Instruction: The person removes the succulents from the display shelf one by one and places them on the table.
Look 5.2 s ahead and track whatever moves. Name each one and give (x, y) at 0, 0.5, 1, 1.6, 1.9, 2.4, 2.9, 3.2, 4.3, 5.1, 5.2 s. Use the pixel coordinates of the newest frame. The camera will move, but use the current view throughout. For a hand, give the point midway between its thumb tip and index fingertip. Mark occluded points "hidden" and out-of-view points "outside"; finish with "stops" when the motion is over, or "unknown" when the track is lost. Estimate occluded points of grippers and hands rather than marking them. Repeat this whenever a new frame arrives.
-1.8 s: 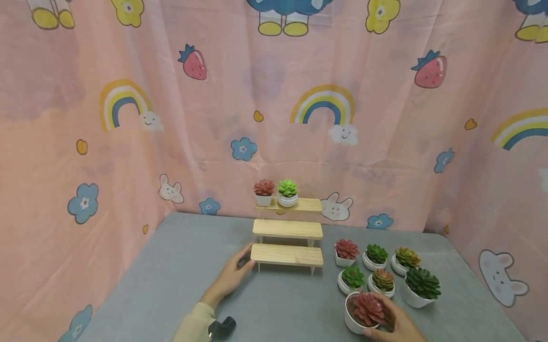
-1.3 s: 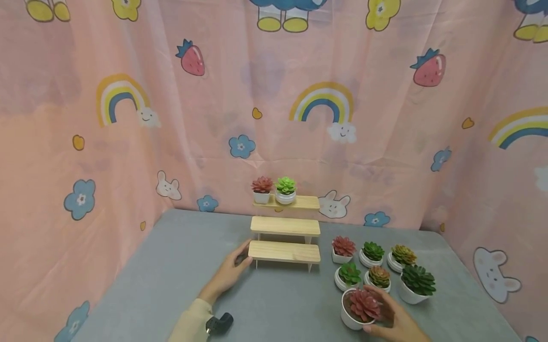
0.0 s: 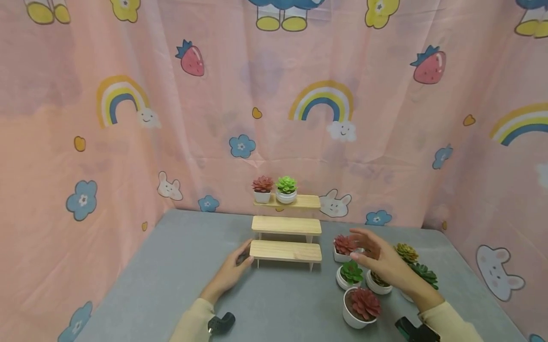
bright green succulent in round white pot: (287, 190) (287, 190) (287, 190) (287, 190) (287, 190) (287, 190) (286, 189) (286, 190) (287, 189) (305, 186) (308, 186)
right hand: (356, 238) (341, 228) (328, 217) (319, 203) (312, 196) (305, 191) (298, 188) (298, 188) (293, 191) (312, 188) (315, 189)

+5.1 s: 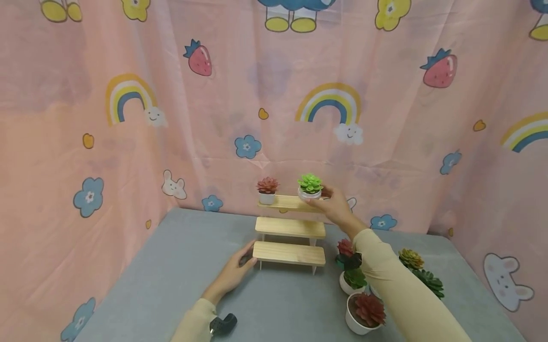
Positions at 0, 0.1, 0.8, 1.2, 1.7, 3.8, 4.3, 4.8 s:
bright green succulent in round white pot: (310, 188) (314, 189) (334, 208) (354, 228) (381, 258) hidden hidden (406, 320)
right hand: (318, 190) (321, 191) (340, 211) (361, 229) (387, 258) unknown

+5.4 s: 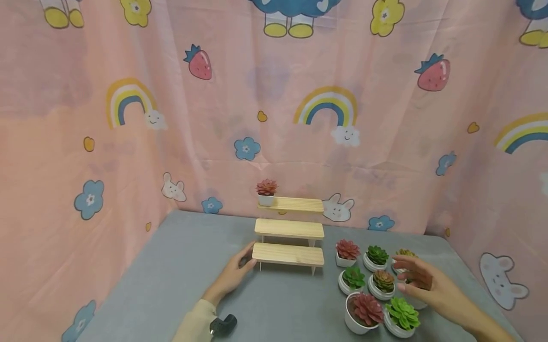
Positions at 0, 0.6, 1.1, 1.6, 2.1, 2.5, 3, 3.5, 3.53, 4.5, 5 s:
pink-red succulent in square white pot: (267, 192) (267, 192) (267, 192) (267, 192) (267, 192) (267, 192) (268, 193) (277, 194) (278, 194) (301, 206) (317, 220)
right hand: (399, 265) (356, 235) (329, 219) (306, 204) (290, 193) (281, 190) (277, 194) (286, 195) (286, 195) (310, 207) (324, 218)

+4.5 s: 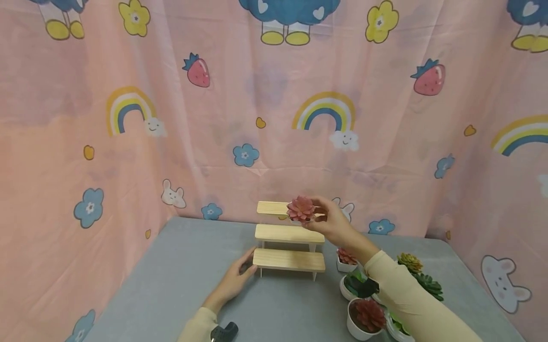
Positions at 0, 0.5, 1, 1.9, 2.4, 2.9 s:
pink-red succulent in square white pot: (301, 211) (317, 224) (347, 242) (385, 262) (405, 271) (428, 286)
right hand: (309, 211) (324, 222) (353, 237) (393, 259) (415, 268) (438, 282)

